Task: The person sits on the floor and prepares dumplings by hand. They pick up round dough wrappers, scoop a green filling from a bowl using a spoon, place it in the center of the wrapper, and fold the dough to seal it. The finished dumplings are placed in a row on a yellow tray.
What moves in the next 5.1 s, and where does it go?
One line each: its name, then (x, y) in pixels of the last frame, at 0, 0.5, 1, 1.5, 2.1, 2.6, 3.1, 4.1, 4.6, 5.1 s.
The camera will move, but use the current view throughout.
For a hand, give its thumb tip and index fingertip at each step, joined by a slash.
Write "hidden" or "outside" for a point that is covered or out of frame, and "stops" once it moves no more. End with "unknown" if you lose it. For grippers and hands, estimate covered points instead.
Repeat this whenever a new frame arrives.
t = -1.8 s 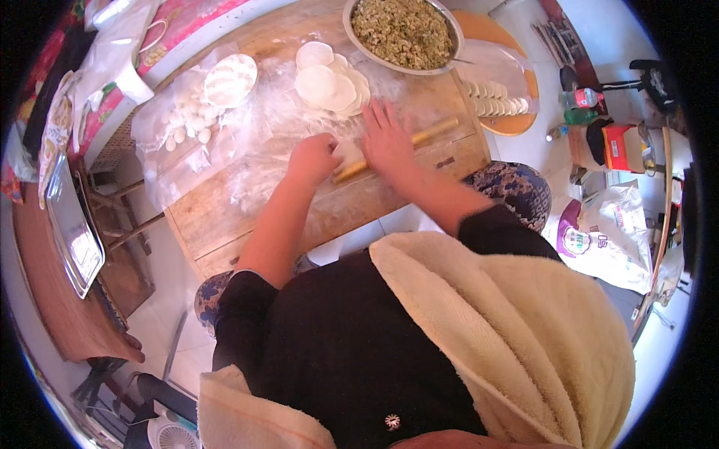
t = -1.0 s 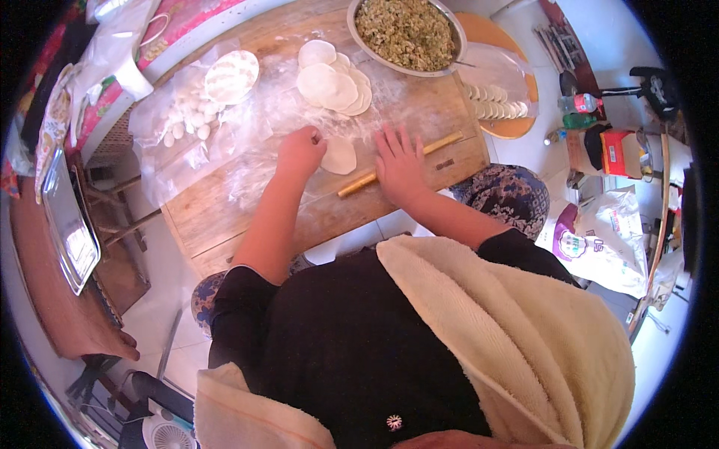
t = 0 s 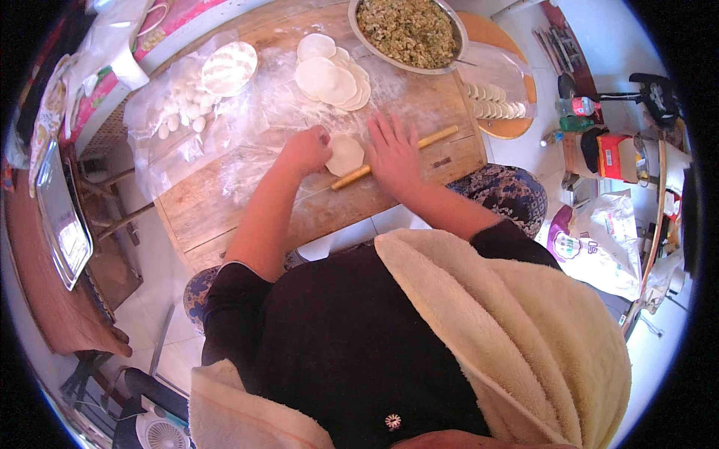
wooden rolling pin: (395, 157) (393, 152) (405, 174) (389, 166) (253, 202) (252, 206) (250, 199) (240, 192) (250, 190) (250, 190)
round dumpling wrapper: (344, 156) (346, 152) (356, 130) (320, 74) (319, 73) (349, 95) (377, 119) (405, 157) stops
pile of round dumpling wrappers: (333, 74) (333, 74) (333, 74) (333, 74) (330, 66) (344, 73) (402, 129) (441, 157) stops
left hand: (335, 147)/(325, 150) (335, 148)/(325, 152) (347, 117)/(342, 111) (198, 195)/(195, 189) (309, 194)/(289, 164) (305, 202)/(290, 178) (300, 191)/(286, 168) (287, 185)/(279, 168) (338, 170)/(328, 163) (360, 176)/(352, 174)
right hand: (370, 146)/(374, 117) (365, 135)/(371, 106) (389, 195)/(391, 160) (399, 164)/(396, 154) (320, 107)/(325, 77) (315, 91)/(314, 65) (388, 158)/(371, 137) (563, 171)/(552, 163) (589, 380)/(588, 383) (610, 377)/(595, 389)

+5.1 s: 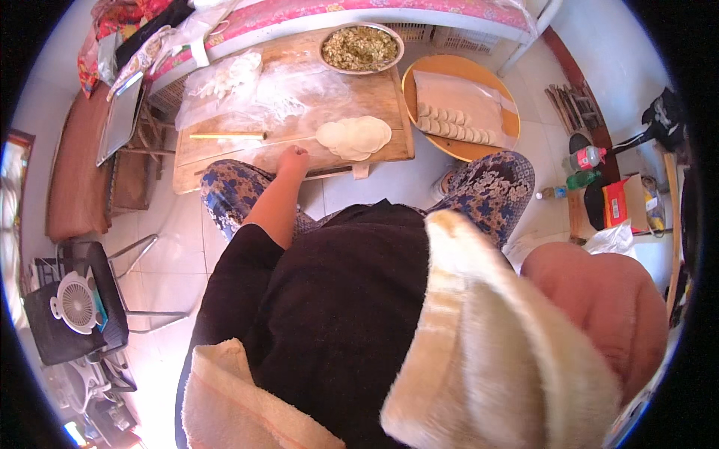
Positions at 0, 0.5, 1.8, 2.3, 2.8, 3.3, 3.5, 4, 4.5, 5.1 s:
round dumpling wrapper: (333, 135) (333, 135) (338, 129) (327, 135) (315, 117) (331, 126) (332, 123) (338, 125) stops
metal bowl of green filling: (361, 49) (361, 49) (363, 61) (363, 78) stops
flat metal filling spoon: (393, 73) (393, 73) (393, 73) (393, 73) (380, 101) (354, 87) (375, 85) (368, 87) (376, 89) (397, 68)
left hand: (304, 154)/(303, 155) (322, 138)/(313, 152) (340, 123)/(343, 119) (335, 134)/(332, 132) (300, 115)/(315, 108) (323, 121)/(337, 116) (325, 118)/(338, 114) (329, 119)/(344, 117) (333, 119)/(348, 118) (325, 123)/(341, 122)
right hand: (529, 417)/(466, 432) (631, 288)/(532, 315) (385, 90)/(382, 90) (381, 109)/(377, 110) (380, 107)/(382, 107) (361, 84)/(364, 86) (386, 83)/(386, 85) (381, 88)/(382, 90) (385, 89)/(388, 90) (398, 71)/(396, 67)

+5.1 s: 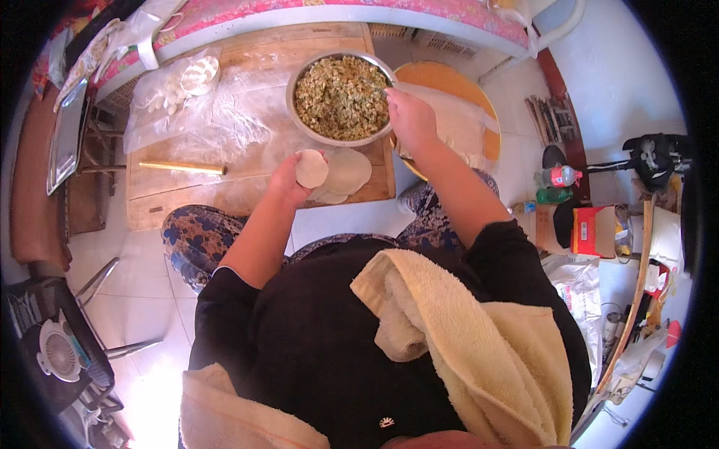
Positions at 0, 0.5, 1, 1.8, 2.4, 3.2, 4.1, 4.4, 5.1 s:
round dumpling wrapper: (311, 168) (300, 169) (296, 133) (300, 124) (326, 104) (298, 122) (321, 114) (316, 117) (326, 79)
flat metal filling spoon: (386, 94) (383, 111) (360, 117) (361, 97) (356, 96) (352, 103) (351, 97) (350, 111) (372, 87)
left hand: (296, 153)/(314, 150) (285, 156)/(304, 151) (278, 121)/(297, 114) (283, 114)/(298, 106) (304, 99)/(321, 89) (280, 115)/(296, 104) (289, 99)/(322, 90) (284, 102)/(317, 93) (300, 69)/(321, 61)
right hand: (390, 101)/(386, 94) (381, 118)/(380, 116) (364, 117)/(362, 120) (368, 105)/(362, 108) (366, 130)/(357, 117) (361, 110)/(356, 113) (373, 137)/(360, 122) (379, 139)/(368, 128) (370, 105)/(356, 98)

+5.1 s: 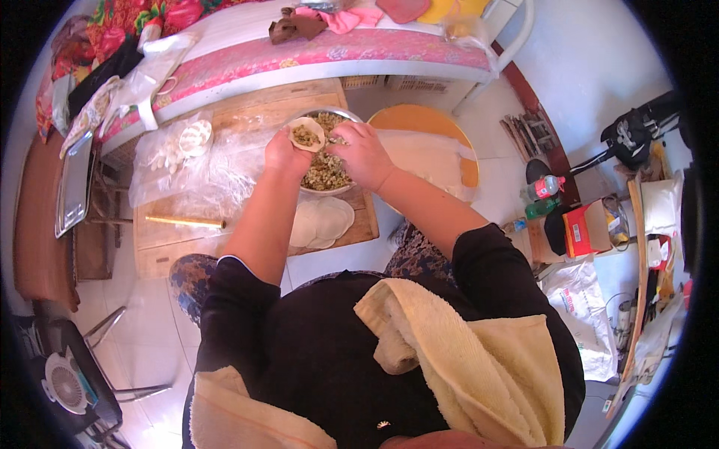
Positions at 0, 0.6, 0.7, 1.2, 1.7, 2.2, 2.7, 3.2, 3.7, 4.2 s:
round dumpling wrapper: (307, 135) (310, 179) (311, 180) (318, 197) (314, 202) (307, 204) stops
flat metal filling spoon: (335, 140) (344, 183) (344, 184) (348, 203) (338, 209) (333, 211) (336, 212) (331, 217) (328, 223) (331, 223)
left hand: (284, 128)/(302, 119) (272, 154)/(318, 150) (273, 154)/(320, 151) (336, 203)/(323, 158) (326, 211)/(312, 171) (322, 211)/(318, 188) (320, 211)/(313, 180) (323, 208)/(326, 196) stops
right hand: (345, 155)/(332, 150) (329, 200)/(332, 194) (330, 202)/(332, 195) (330, 188)/(323, 186) (328, 204)/(322, 187) (321, 206)/(327, 194) (324, 203)/(319, 193) (319, 203)/(312, 196) (316, 205)/(313, 195) (313, 204)/(307, 199)

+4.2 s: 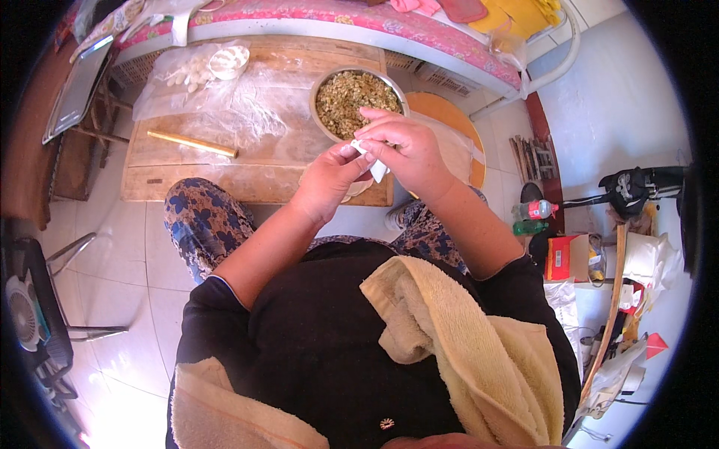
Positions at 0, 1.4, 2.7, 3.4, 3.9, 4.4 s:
round dumpling wrapper: (361, 148) (367, 149) (377, 159) (386, 167) (387, 176) (391, 183)
flat metal filling spoon: (379, 169) (387, 165) (402, 179) (389, 130) stops
left hand: (372, 155)/(377, 147) (362, 163)/(368, 148) (382, 165)/(386, 139) (391, 174)/(397, 146) (396, 186)/(405, 156) (404, 195)/(412, 161)
right hand: (368, 145)/(361, 138) (369, 158)/(369, 140) (401, 169)/(406, 146) (407, 176)/(412, 168) (402, 184)/(406, 174) (401, 192)/(404, 185)

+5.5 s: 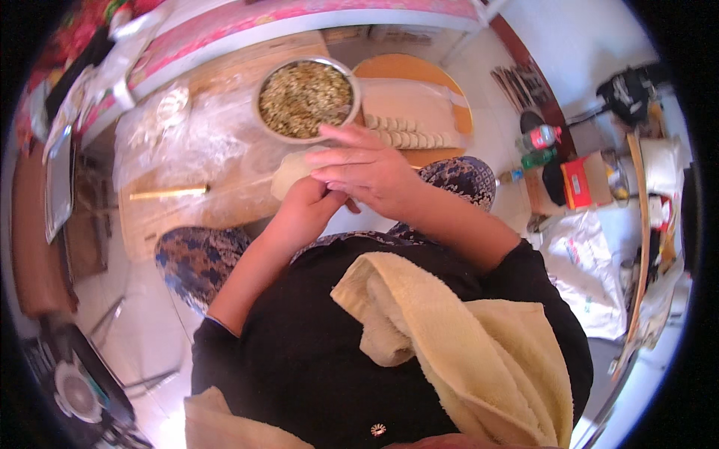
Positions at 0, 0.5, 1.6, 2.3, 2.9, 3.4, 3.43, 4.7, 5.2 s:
round dumpling wrapper: (335, 183) (405, 113) (375, 114) hidden hidden hidden hidden hidden hidden
flat metal filling spoon: (336, 111) (336, 111) (336, 111) (334, 113) (330, 99) (317, 113) (317, 114) (320, 99) (309, 110)
round dumpling wrapper: hidden (288, 184) (288, 184) (286, 184) (258, 170) (258, 136) (258, 136) (278, 115) (258, 131)
left hand: (349, 188)/(356, 189) (237, 177)/(230, 170) (244, 181)/(235, 175) (273, 188)/(266, 190) (253, 165)/(256, 163) (246, 133)/(255, 124) (246, 133)/(256, 123) (259, 115)/(273, 102) (243, 132)/(250, 121)
right hand: (336, 186)/(325, 173) (400, 106)/(395, 105) (378, 108)/(381, 108) (328, 116)/(330, 104) (346, 104)/(342, 105) (323, 111)/(321, 113) (323, 111)/(320, 113) (339, 102)/(334, 99) (321, 107)/(320, 110)

